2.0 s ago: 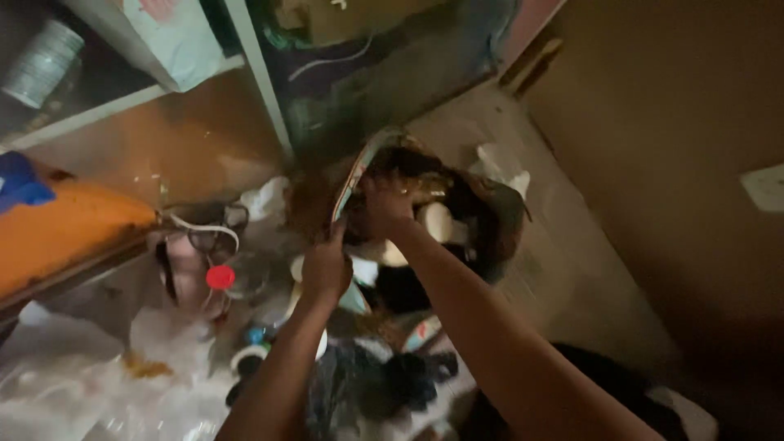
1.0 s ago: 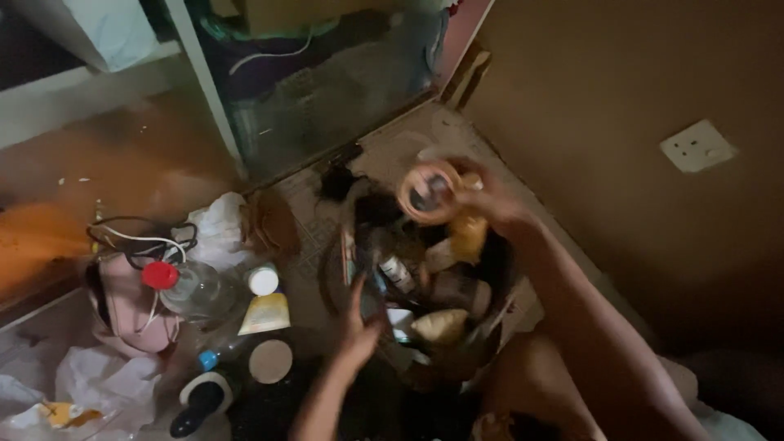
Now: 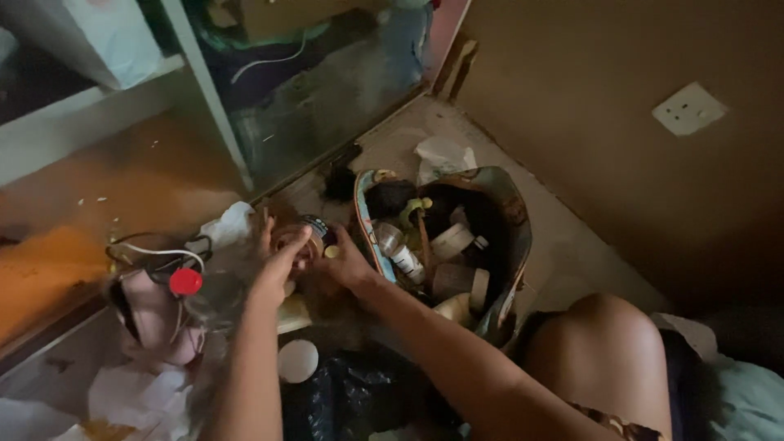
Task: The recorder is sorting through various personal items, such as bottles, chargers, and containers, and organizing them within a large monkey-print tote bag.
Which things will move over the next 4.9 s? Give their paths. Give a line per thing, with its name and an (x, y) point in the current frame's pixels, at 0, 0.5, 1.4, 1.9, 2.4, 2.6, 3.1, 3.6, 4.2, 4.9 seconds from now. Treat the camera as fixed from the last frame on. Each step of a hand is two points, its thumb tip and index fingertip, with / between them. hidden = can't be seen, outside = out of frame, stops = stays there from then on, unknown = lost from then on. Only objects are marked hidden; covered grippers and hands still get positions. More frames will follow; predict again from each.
blue monkey-print tote bag: (443, 251) (443, 251) (443, 251) (443, 251) (443, 251) (443, 251) (443, 251) (423, 262) (499, 271) (415, 266)
brown tape roll: (294, 243) (285, 238) (306, 264) (321, 283) stops
amber bottle with yellow cap: (328, 267) (330, 206) (364, 207) (364, 207) (364, 207) (364, 207) (364, 207) (364, 207) (364, 207) hidden
small white pill bottle: (407, 262) (407, 262) (407, 262) (407, 262) (397, 259) (402, 235) (312, 282) (315, 274) (344, 380) (344, 380)
left hand: (305, 225)/(270, 222) (305, 234)/(270, 232) (320, 255)/(307, 237) (373, 313)/(356, 310) (373, 316)/(358, 307) (380, 288)/(369, 255) (319, 289)/(297, 268) (333, 272)/(320, 265) (356, 276)/(342, 251) (346, 274)/(330, 266)
right hand: (308, 265)/(327, 221) (307, 208)/(309, 181) (408, 271)/(419, 244) (439, 248)/(445, 250) (385, 257)/(401, 226) (391, 231)/(394, 227) (381, 290)/(389, 286) (487, 250)/(505, 237) (500, 227)/(509, 210) (452, 230)/(471, 226)

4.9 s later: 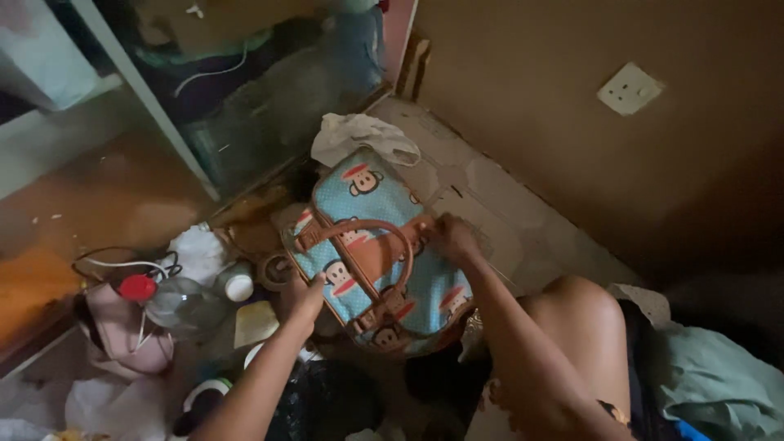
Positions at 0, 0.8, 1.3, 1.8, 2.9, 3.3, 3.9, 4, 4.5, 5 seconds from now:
blue monkey-print tote bag: (374, 255) (370, 228) (370, 241) (364, 269) (362, 209) (404, 211) (383, 187) (389, 178) (385, 161) (367, 160)
left hand: (321, 275)/(306, 269) (303, 264)/(284, 271) (279, 223)/(260, 227) (288, 208)/(268, 205) (217, 176)/(209, 178) (284, 159)/(273, 159) (245, 137)/(240, 141) (252, 111)/(245, 115) (294, 35)/(281, 35) (385, 24)/(360, 31)
right hand: (421, 225)/(441, 220) (382, 212)/(391, 220) (375, 245)/(376, 240) (451, 268)/(455, 269) (475, 161)/(478, 167) (492, 168)/(494, 175) (495, 135)/(495, 138) (498, 136)/(496, 139) (483, 140)/(497, 137) (410, 161)/(424, 139)

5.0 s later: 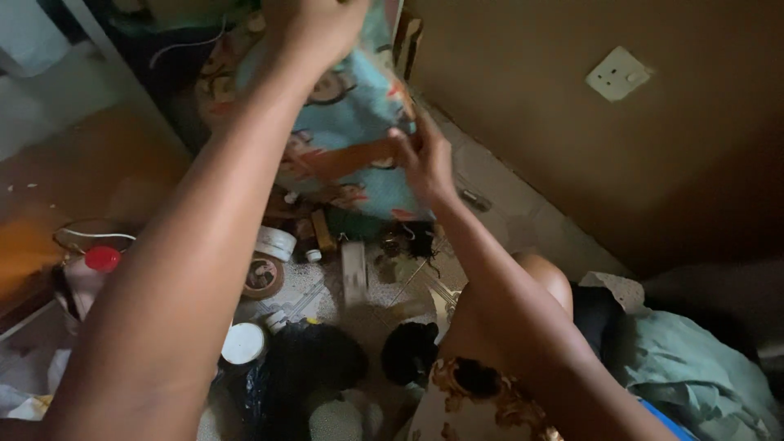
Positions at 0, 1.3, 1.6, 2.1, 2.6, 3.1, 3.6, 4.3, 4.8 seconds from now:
blue monkey-print tote bag: (343, 129) (506, 118) (493, 128) (399, 182) (435, 217) (436, 222) (439, 223) (450, 220) (447, 220)
crumpled white cloth: hidden (376, 167) (376, 167) (376, 167) (376, 167) (349, 230) (339, 206) (309, 251) (329, 275)
left hand: outside (427, 218)/(418, 189) (412, 176)/(406, 169) (437, 252)/(445, 228) (418, 256)/(414, 237) (352, 219)/(329, 206) (325, 192)/(318, 199) (308, 239)/(295, 233) (374, 233)/(355, 202)
right hand: (391, 134)/(408, 114) (581, 119)/(561, 116) (571, 135)/(543, 128) (568, 134)/(525, 150) (510, 196)/(527, 187) (514, 196)/(535, 175) (524, 196)/(536, 181) (424, 205)/(423, 195) (443, 207)/(442, 195)

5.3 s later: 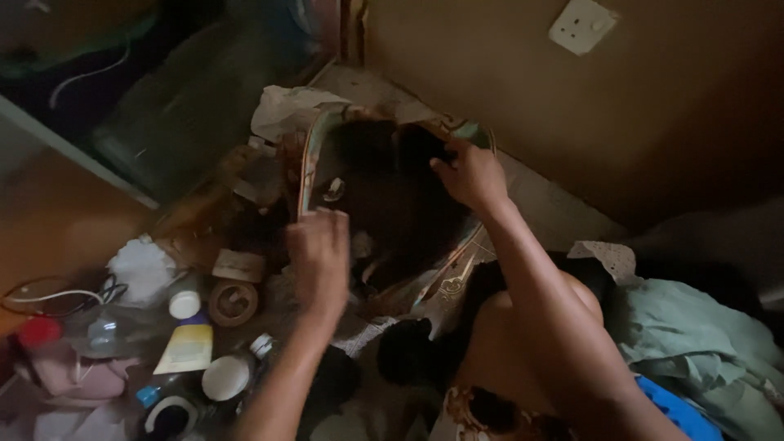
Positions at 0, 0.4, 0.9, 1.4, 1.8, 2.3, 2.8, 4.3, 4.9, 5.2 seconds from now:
blue monkey-print tote bag: (394, 208) (393, 211) (389, 211) (325, 183) (323, 67) (303, 230) (311, 254) (281, 211) (246, 193) (230, 189)
beige paper scrap: (361, 246) (310, 237) (238, 224) hidden hidden hidden hidden hidden hidden hidden
left hand: (335, 247)/(329, 216) (367, 250)/(366, 245) (250, 239)/(230, 237) (279, 64)/(292, 67) (201, 104)/(153, 2) (237, 317)/(238, 302) (235, 229)/(209, 229) (161, 162)/(150, 171) (54, 153)/(57, 173) (56, 159)/(56, 170)
right hand: (434, 164)/(452, 142) (441, 160)/(451, 154) (466, 160)/(483, 154) (377, 178)/(400, 140) (350, 225)/(381, 190) (401, 148)/(417, 144) (405, 195)/(416, 190) (407, 123)/(415, 112) (403, 58)/(406, 56) (381, 63)/(392, 70)

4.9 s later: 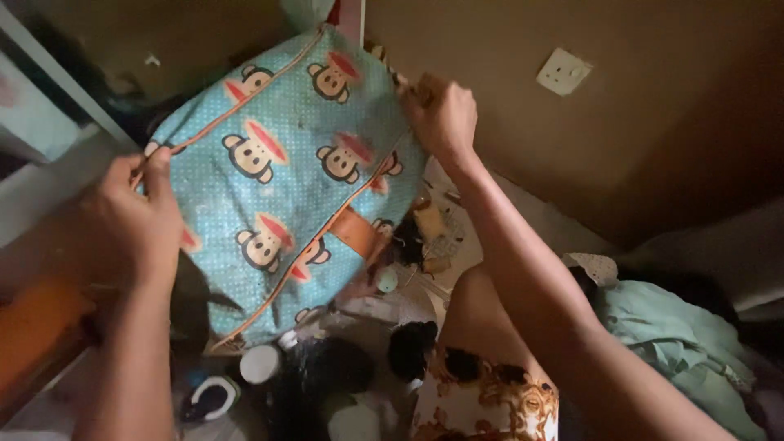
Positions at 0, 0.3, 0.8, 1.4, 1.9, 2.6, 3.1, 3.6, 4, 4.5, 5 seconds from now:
blue monkey-print tote bag: (292, 184) (279, 183) (266, 218) (268, 209) (255, 173) (275, 170) (308, 194) (248, 185) (258, 247) (249, 280) (239, 305)
left hand: (160, 148)/(156, 165) (155, 155)/(150, 165) (149, 204)/(139, 220) (154, 199)/(142, 211) (134, 205)/(126, 210) (165, 188)/(148, 183) (207, 180)/(196, 182) (138, 207)/(144, 204) (182, 276)/(172, 274) (164, 316)/(142, 327) (220, 241)/(189, 232)
right hand: (414, 88)/(416, 87) (397, 92)/(406, 98) (360, 124)/(373, 127) (368, 114)/(370, 113) (369, 65)/(374, 73) (405, 97)/(414, 106) (428, 118)/(435, 130) (285, 131)/(306, 156) (241, 338)/(262, 322) (294, 230)/(313, 231) (282, 338)/(288, 313)

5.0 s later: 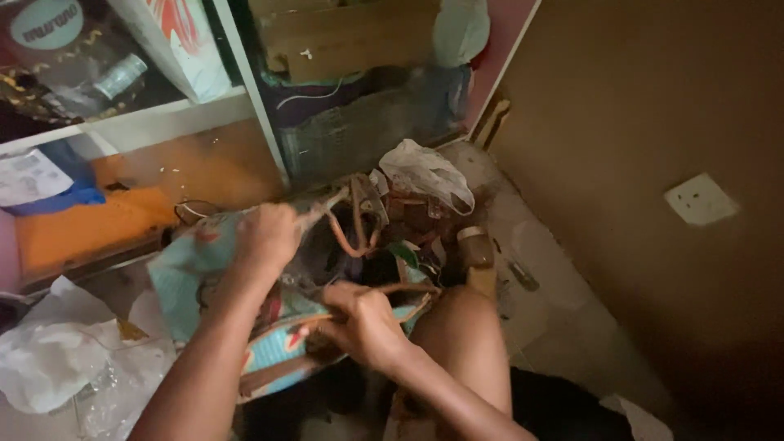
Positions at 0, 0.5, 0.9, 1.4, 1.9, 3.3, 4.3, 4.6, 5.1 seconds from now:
blue monkey-print tote bag: (294, 288) (151, 269) outside outside outside outside outside outside outside
lint roller with black handle: (223, 360) (223, 360) (223, 360) (223, 360) (223, 360) (287, 403) (138, 373) (202, 397) (215, 415)
left hand: (302, 226)/(283, 210) outside outside outside outside (171, 376)/(146, 349) (159, 350)/(158, 368) (114, 371)/(78, 373) (184, 377)/(140, 358)
right hand: (315, 332)/(328, 313) outside outside outside outside (296, 421)/(310, 375) (158, 439)/(166, 439) (236, 422)/(239, 437) (251, 429)/(254, 440)

